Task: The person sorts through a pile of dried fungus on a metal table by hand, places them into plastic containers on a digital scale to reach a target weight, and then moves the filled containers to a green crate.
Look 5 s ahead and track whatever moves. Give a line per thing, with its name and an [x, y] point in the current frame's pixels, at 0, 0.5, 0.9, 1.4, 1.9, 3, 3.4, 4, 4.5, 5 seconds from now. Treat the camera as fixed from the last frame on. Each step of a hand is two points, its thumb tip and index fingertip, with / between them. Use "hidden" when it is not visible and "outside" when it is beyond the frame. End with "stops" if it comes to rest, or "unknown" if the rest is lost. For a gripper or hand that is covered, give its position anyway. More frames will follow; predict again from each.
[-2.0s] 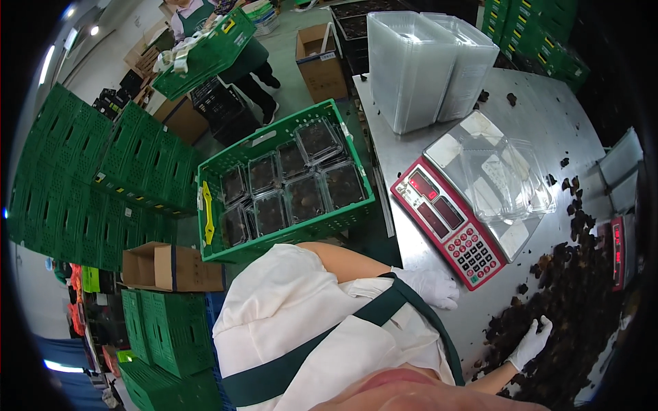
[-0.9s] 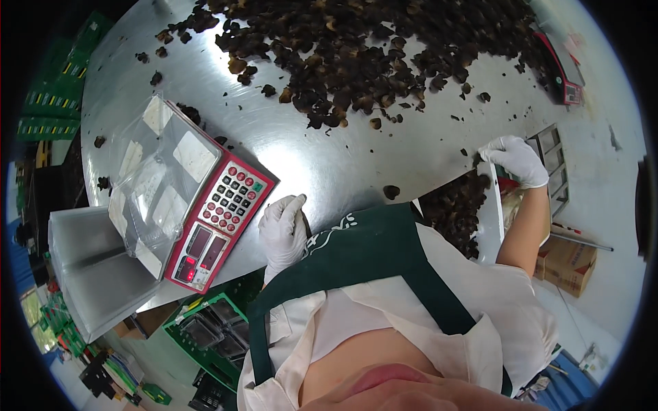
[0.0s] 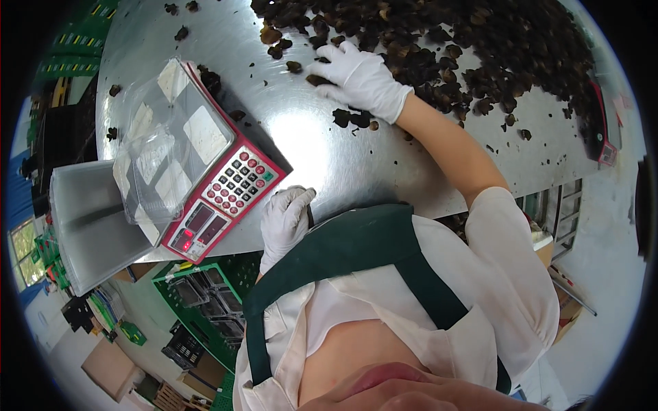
handful of dark dried fungus: hidden [313, 36] [145, 155] [173, 169] [173, 169] [173, 169] hidden hidden hidden hidden
handful of dark dried fungus: hidden hidden hidden hidden hidden [256, 23] [177, 168] [178, 149] stops
left hand: [305, 202]/[312, 193] [150, 221]/[146, 196] [189, 196]/[177, 190] [187, 199]/[175, 194] [190, 206]/[176, 195] [168, 204]/[153, 195] [167, 203]/[147, 193] [154, 178]/[132, 157] [192, 167]/[168, 134] [306, 190]/[316, 174]
right hand: [318, 92]/[310, 70] [304, 9]/[293, 16] [147, 182]/[154, 156] [346, 31]/outside [332, 12]/outside [202, 7]/[197, 20] [148, 167]/[145, 158] outside/[291, 5] [426, 108]/[440, 64] [402, 75]/[409, 61]

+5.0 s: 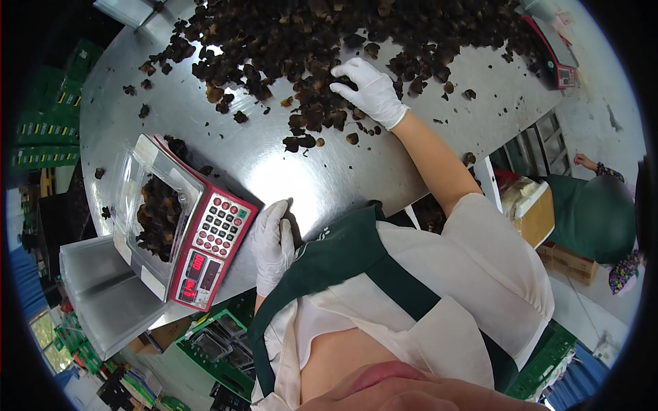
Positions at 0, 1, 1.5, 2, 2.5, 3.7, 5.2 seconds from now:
handful of dark dried fungus: hidden [339, 58] [338, 58] [300, 105] [284, 120] [142, 237] [142, 247]
small brown piece of dried fungus: hidden hidden hidden hidden [269, 146] [274, 235] [263, 231]
left hand: [282, 220]/[284, 202] [288, 212]/[290, 203] [290, 211]/[291, 204] [290, 163]/[279, 138] [275, 153]/[260, 142] [278, 239]/[281, 220] [236, 232]/[266, 206]
right hand: [332, 89]/[335, 74] [342, 31]/[327, 37] [341, 30]/[315, 32] [307, 54]/[277, 70] [277, 88]/[257, 103] [134, 238]/[124, 221] [205, 212]/[198, 210]

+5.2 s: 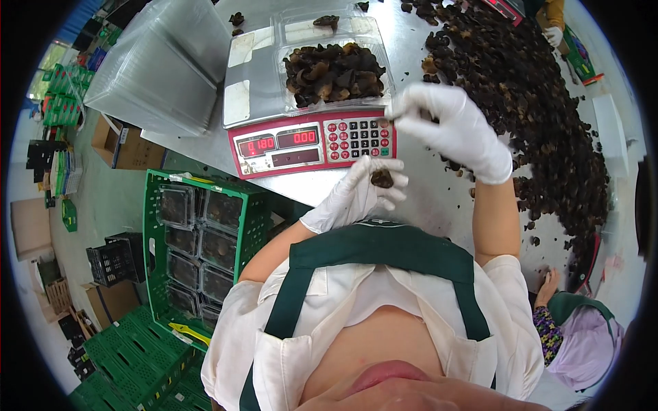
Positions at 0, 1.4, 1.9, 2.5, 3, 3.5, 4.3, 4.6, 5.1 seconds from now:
light brown piece of dried fungus: hidden hidden hidden [366, 50] [354, 53] [348, 49] [339, 63] [336, 68] [336, 69]
left hand: [368, 157]/[399, 168] [306, 55]/[316, 44] [316, 19]/[315, 8] [307, 68]/[313, 46] [349, 59]/[345, 50] [331, 55]/[334, 39] [312, 61]/[315, 54] [320, 64]/[323, 60] [329, 74]/[330, 64]
right hand: [402, 123]/[393, 114] [423, 101]/[422, 87] [364, 71]/[360, 54] [377, 62]/[369, 50] [362, 64]/[364, 54] [360, 54]/[360, 43] [345, 72]/[344, 49] [343, 72]/[335, 56] [345, 76]/[335, 62]

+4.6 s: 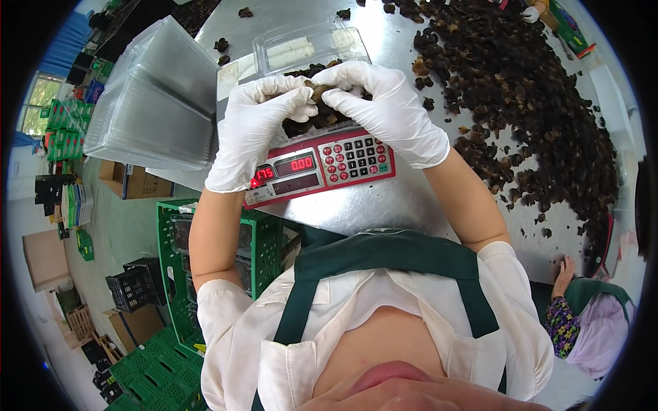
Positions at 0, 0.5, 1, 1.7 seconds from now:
left hand: [304, 90]/[307, 85] [313, 101]/[314, 89] [313, 90]/[317, 83] [310, 83]/[314, 65]
right hand: [327, 97]/[317, 81] [329, 101]/[317, 87] [335, 99]/[343, 93] [330, 99]/[341, 90]

